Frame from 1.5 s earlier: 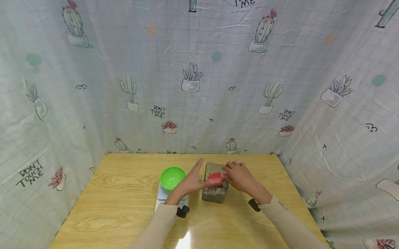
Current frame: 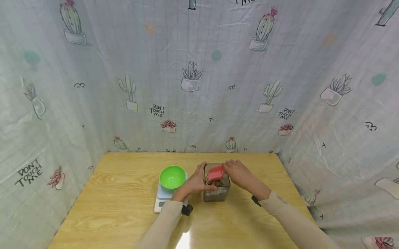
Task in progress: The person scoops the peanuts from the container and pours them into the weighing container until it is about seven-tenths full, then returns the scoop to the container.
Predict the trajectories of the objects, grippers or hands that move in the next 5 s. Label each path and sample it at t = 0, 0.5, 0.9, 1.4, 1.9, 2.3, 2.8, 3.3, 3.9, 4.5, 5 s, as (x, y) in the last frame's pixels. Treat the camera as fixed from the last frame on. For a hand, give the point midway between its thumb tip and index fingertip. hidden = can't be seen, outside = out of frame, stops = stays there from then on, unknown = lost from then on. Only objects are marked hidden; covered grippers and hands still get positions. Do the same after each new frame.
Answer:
red plastic scoop: (216, 173) (219, 172) (219, 171) (220, 173) (220, 173) (218, 177) (215, 176) (214, 177) (217, 175) (219, 172) (223, 167)

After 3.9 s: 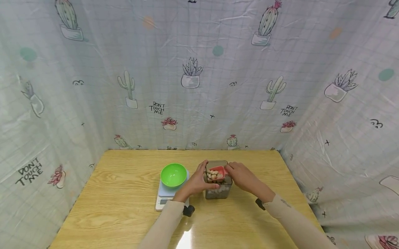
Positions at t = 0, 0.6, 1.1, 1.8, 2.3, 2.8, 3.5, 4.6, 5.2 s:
red plastic scoop: (218, 173) (220, 170) (224, 165) (219, 159) (205, 157) (194, 159) (186, 169) (184, 169) (186, 164)
left hand: (212, 172) (212, 172) (210, 169) (192, 165) (175, 166) (169, 171) (168, 176) (169, 176) (168, 171)
right hand: (225, 174) (228, 171) (232, 167) (226, 160) (212, 158) (201, 161) (193, 168) (188, 164) (193, 163)

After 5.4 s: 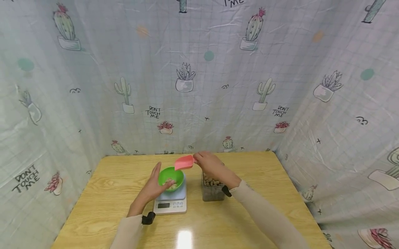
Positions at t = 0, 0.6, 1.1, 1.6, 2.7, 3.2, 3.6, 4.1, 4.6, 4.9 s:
red plastic scoop: (185, 163) (205, 162) (214, 167) (216, 169) (215, 174) (215, 171) (214, 173) (214, 174) (211, 175) (210, 174)
left hand: (165, 172) (176, 168) (195, 170) (208, 172) stops
right hand: (193, 162) (213, 162) (223, 165) (222, 166) (218, 170) (218, 168) (218, 170) (217, 170) (217, 173) (215, 173)

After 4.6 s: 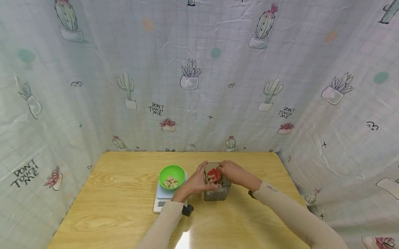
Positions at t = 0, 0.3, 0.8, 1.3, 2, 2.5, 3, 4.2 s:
red plastic scoop: (214, 175) (213, 174) (215, 175) (218, 173) (222, 171) (225, 165) (223, 161) (194, 161)
right hand: (219, 173) (218, 173) (222, 173) (226, 174) (229, 173) (234, 167) (232, 162) (202, 161)

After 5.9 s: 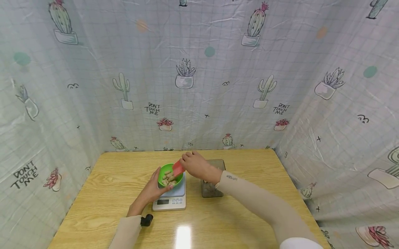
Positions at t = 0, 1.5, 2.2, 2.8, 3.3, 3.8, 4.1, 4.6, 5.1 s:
red plastic scoop: (178, 169) (203, 154) (214, 158) (219, 166) (220, 171) (216, 174) (215, 174) (212, 173) (212, 170)
left hand: (164, 176) (175, 166) (193, 164) (208, 168) stops
right hand: (183, 165) (211, 155) (222, 158) (226, 163) (222, 166) (219, 170) (220, 170) (218, 171) (216, 167)

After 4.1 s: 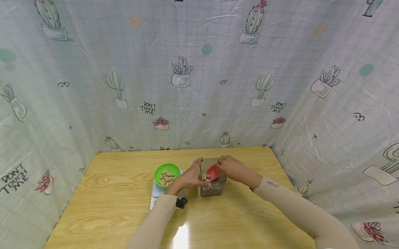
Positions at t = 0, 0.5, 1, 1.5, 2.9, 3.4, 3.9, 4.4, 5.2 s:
right hand: (218, 169) (215, 170) (214, 166) (214, 170) (218, 170) (211, 173) (215, 173) (219, 172) (222, 173)

